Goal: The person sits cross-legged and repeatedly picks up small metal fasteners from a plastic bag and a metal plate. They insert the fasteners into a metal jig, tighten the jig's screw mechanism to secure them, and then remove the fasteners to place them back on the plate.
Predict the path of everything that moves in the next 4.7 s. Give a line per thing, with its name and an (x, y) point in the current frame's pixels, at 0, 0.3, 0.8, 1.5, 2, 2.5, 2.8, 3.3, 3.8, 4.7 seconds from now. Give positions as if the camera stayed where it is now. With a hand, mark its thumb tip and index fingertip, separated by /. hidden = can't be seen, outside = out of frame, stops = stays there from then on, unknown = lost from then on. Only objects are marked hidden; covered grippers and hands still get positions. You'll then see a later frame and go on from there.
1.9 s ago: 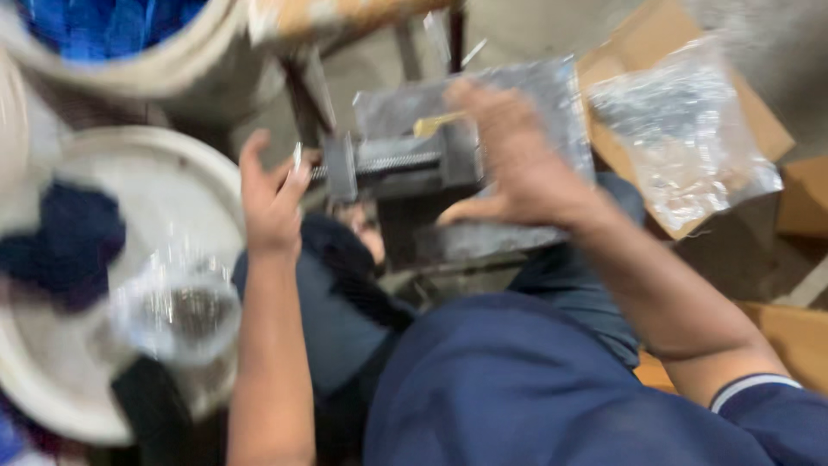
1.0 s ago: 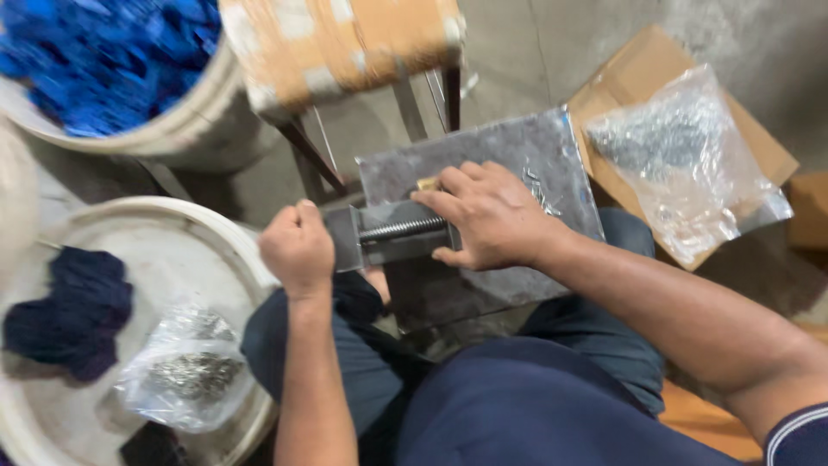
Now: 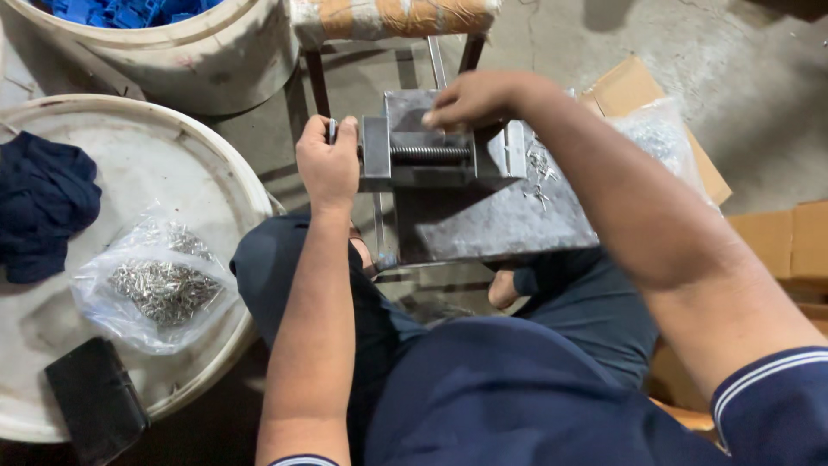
steel screw vise: (433, 154) (438, 165) (427, 164) (420, 168) stops
brass bar: (453, 117) (449, 111) (548, 123) (524, 122) hidden hidden hidden hidden hidden hidden
left hand: (350, 110)/(342, 133) (353, 121)/(340, 138) (492, 189)/(483, 116) (467, 198)/(471, 145) (471, 197)/(475, 141) (470, 194)/(473, 142) (466, 188)/(473, 141) (467, 191)/(470, 139) stops
right hand: (421, 129)/(430, 121) (426, 132)/(430, 121) (601, 53)/(574, 87) (535, 71)/(522, 117) (539, 83)/(529, 131) (536, 98)/(526, 145) (549, 118)/(537, 160) (561, 142)/(542, 180) (549, 115)/(533, 155) (547, 99)/(528, 137)

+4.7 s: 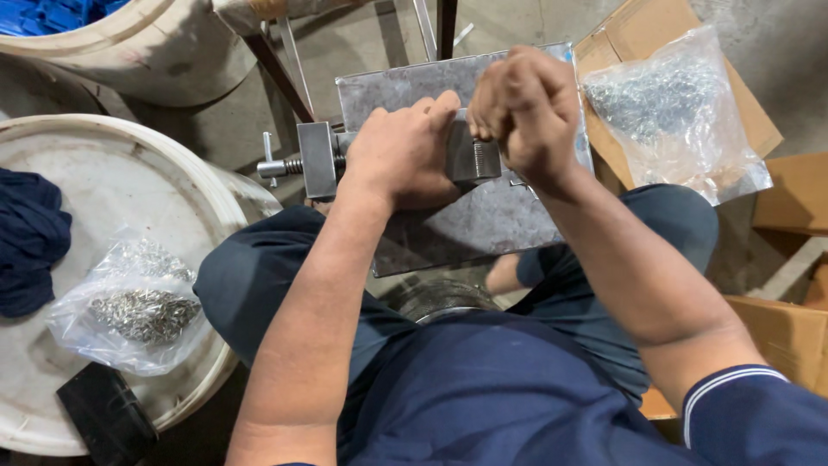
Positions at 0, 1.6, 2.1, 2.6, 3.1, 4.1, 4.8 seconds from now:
bunch of bent metal pins: (479, 153) (479, 153) (479, 153) (479, 153) (479, 153) (479, 153) (456, 215)
left hand: (453, 179)/(446, 113) (199, 96)/(214, 118) (293, 97)/(283, 109) unknown
right hand: (521, 68)/(507, 113) (423, 187)/(430, 76) (420, 187)/(427, 74) (422, 188)/(428, 76) (464, 201)/(491, 84) (479, 206)/(487, 95) (479, 234)/(493, 136)

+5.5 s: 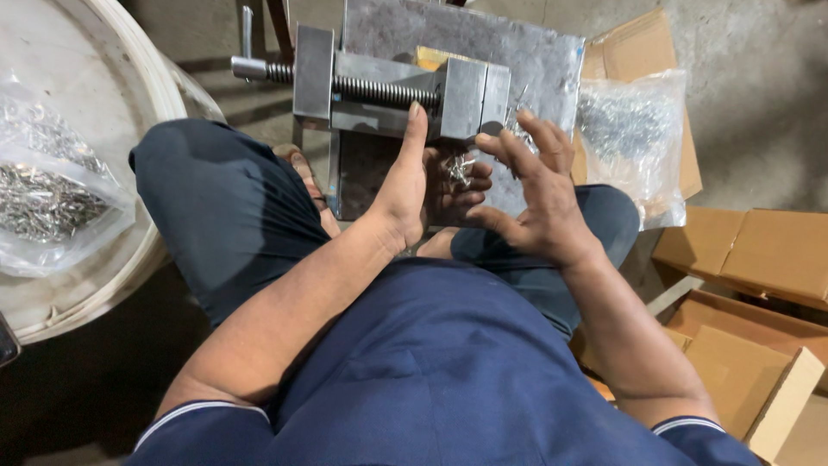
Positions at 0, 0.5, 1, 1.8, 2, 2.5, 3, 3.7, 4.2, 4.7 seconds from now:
bunch of bent metal pins: (458, 170) (461, 171) (452, 174) (106, 198) outside hidden hidden hidden hidden hidden
left hand: (409, 107)/(478, 150) (437, 159)/(462, 164) (437, 152)/(447, 164) (115, 163)/(151, 166) outside/(21, 192) outside outside/(1, 201) (463, 208)/(448, 206) (473, 206)/(486, 179) (472, 200)/(484, 178)
right hand: (472, 211)/(504, 132) (510, 207)/(527, 163) (495, 198)/(503, 168) (514, 184)/(514, 161) (522, 175)/(519, 160) (520, 158)/(513, 154) (530, 179)/(530, 172) (511, 200)/(511, 190) (501, 200)/(511, 199) (518, 197)/(523, 191)

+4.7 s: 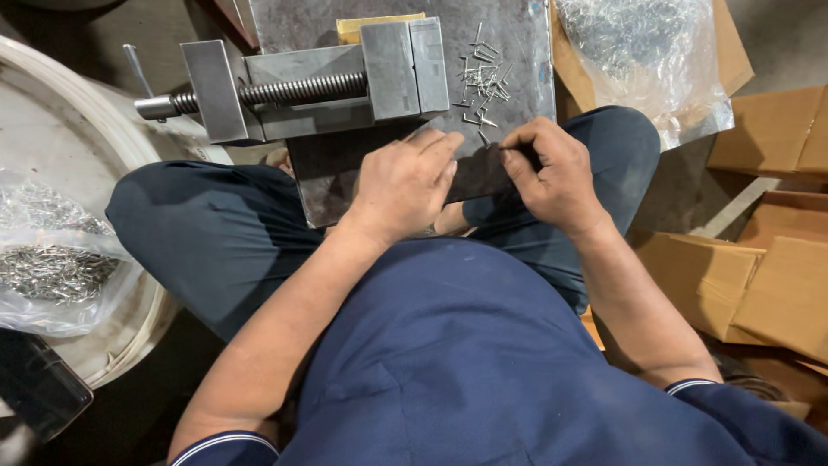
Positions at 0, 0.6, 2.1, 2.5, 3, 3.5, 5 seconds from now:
small bent metal pin: (484, 137) (486, 125) (417, 21) (416, 39) stops
small bent metal pin: hidden hidden hidden hidden (489, 93) (463, 133) (421, 36)
left hand: (452, 166)/(460, 139) (454, 173)/(458, 146) (441, 148)/(441, 132) (439, 155)/(437, 136) (439, 159)/(436, 140) (441, 167)/(451, 131) (436, 146)/(434, 125)
right hand: (508, 149)/(511, 141) (498, 152)/(495, 127) (445, 39)/outside (518, 105)/(524, 77) (499, 126)/(497, 97) (469, 144)/(487, 107) (439, 41)/(441, 31)

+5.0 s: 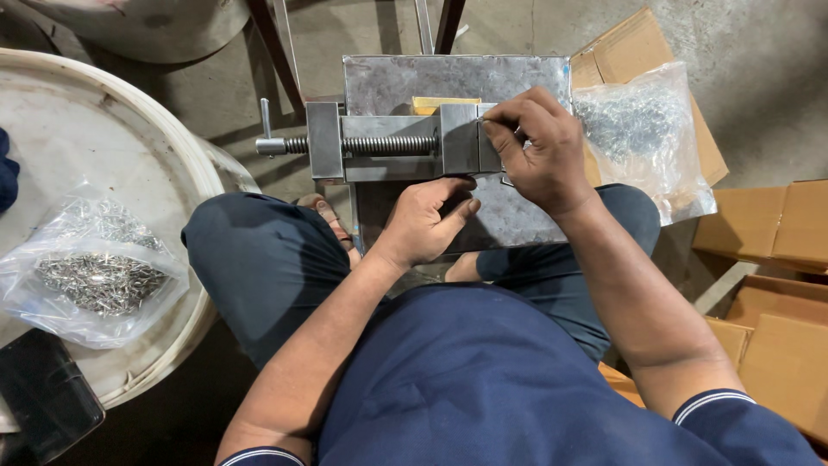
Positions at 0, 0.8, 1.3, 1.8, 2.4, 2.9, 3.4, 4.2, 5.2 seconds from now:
small bent metal pin: hidden (507, 173) (506, 179) (490, 208) (483, 202) (485, 117) (484, 118) (479, 125) (479, 125)
small bent metal pin: hidden hidden hidden hidden hidden hidden hidden (512, 165) (482, 199)
left hand: (474, 204)/(473, 187) (474, 211)/(470, 190) (478, 211)/(480, 185) (474, 216)/(485, 203) (464, 215)/(474, 198) (478, 203)/(470, 187) (477, 204)/(471, 187) (476, 210)/(468, 190) (477, 208)/(472, 202)
right hand: (490, 124)/(493, 117) (514, 178)/(518, 173) (510, 188)/(515, 181) (501, 205)/(499, 211) (492, 202)/(496, 196) (497, 116)/(503, 109) (497, 116)/(501, 112) (516, 171)/(517, 165) (494, 198)/(496, 196)

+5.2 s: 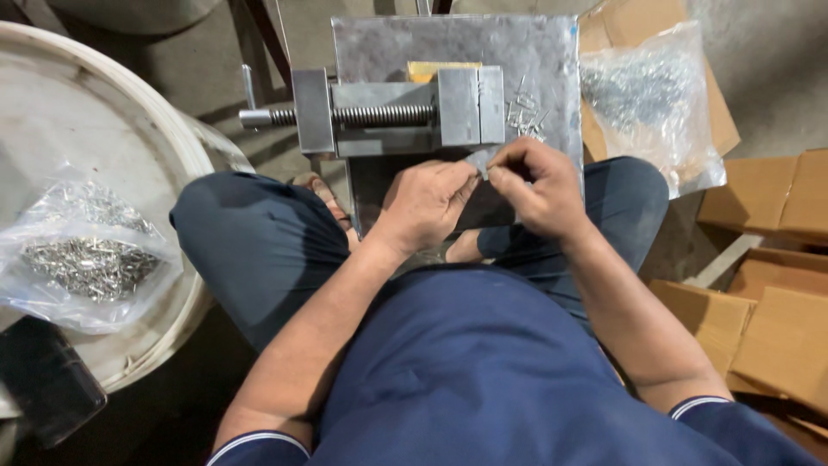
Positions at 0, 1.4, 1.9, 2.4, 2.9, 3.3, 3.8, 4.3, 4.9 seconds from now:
small bent metal pin: (484, 173) (486, 87) (492, 85) (473, 93) (482, 85) (481, 96) stops
small bent metal pin: hidden hidden hidden hidden hidden (511, 156) (511, 156) (509, 171) (485, 168)
right hand: (497, 172)/(498, 169) (500, 85)/(503, 79) (510, 88)/(511, 79) (531, 129)/(534, 114) (486, 87)/(490, 75) (533, 94)/(533, 87) (522, 165)/(524, 156) (515, 177)/(512, 165) (495, 164)/(492, 165)

